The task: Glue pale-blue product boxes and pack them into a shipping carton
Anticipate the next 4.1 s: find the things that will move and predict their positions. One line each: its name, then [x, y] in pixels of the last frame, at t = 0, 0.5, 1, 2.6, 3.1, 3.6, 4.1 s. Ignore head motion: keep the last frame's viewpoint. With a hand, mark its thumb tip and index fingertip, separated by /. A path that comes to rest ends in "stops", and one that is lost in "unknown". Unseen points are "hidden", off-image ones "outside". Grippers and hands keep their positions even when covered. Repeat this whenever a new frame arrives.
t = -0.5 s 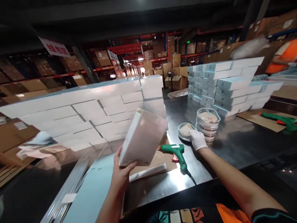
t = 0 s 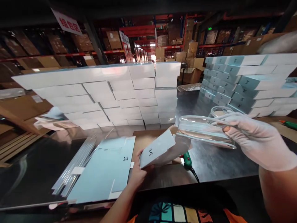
green hot glue gun: [187, 160] [187, 160] [187, 160] [182, 155] [190, 138] [182, 145] [182, 145]
pale-blue product box: [162, 151] [170, 160] [171, 160] [166, 160] [162, 157] [164, 158] [164, 163]
clear glass dish: [206, 131] [185, 151] [167, 152] hidden hidden hidden hidden
left hand: [152, 164]/[142, 150] [162, 174]/[153, 157] [162, 167]/[159, 156] [164, 153]/[158, 146] [155, 150]/[151, 144] [157, 153]/[155, 147] [158, 164]/[160, 156]
right hand: [227, 128]/[222, 123] [197, 139]/[191, 138] [181, 159]/[176, 145] [177, 160]/[180, 162] [185, 140]/[185, 145] [175, 141]/[169, 132] [175, 159]/[169, 155]

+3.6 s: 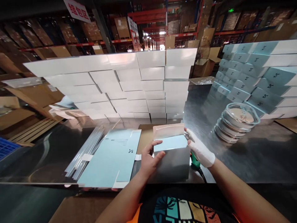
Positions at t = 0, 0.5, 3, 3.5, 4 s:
pale-blue product box: [113, 157] [113, 157] [117, 153] [153, 156] [165, 148]
left hand: [164, 150]/[161, 143] [164, 161]/[167, 153] [116, 145]/[105, 145] [143, 153]/[145, 145] [160, 152]/[142, 131]
right hand: [184, 139]/[177, 129] [183, 158]/[177, 152] [200, 154]/[198, 144] unknown

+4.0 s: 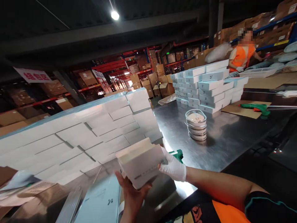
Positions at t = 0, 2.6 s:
pale-blue product box: [145, 170] [157, 180]
left hand: [148, 178]/[124, 167] [144, 173]/[137, 168]

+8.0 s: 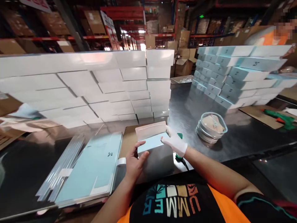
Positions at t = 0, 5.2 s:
pale-blue product box: [155, 154] [231, 126]

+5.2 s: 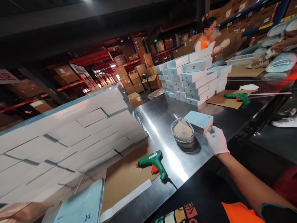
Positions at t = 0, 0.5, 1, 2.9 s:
green hot glue gun: [153, 161] hidden hidden [146, 167]
pale-blue product box: [80, 206] [136, 169] [149, 161] [139, 165]
right hand: [207, 133]/[210, 127] [149, 160]/[147, 149] [142, 168]/[139, 145] [138, 177]/[143, 179]

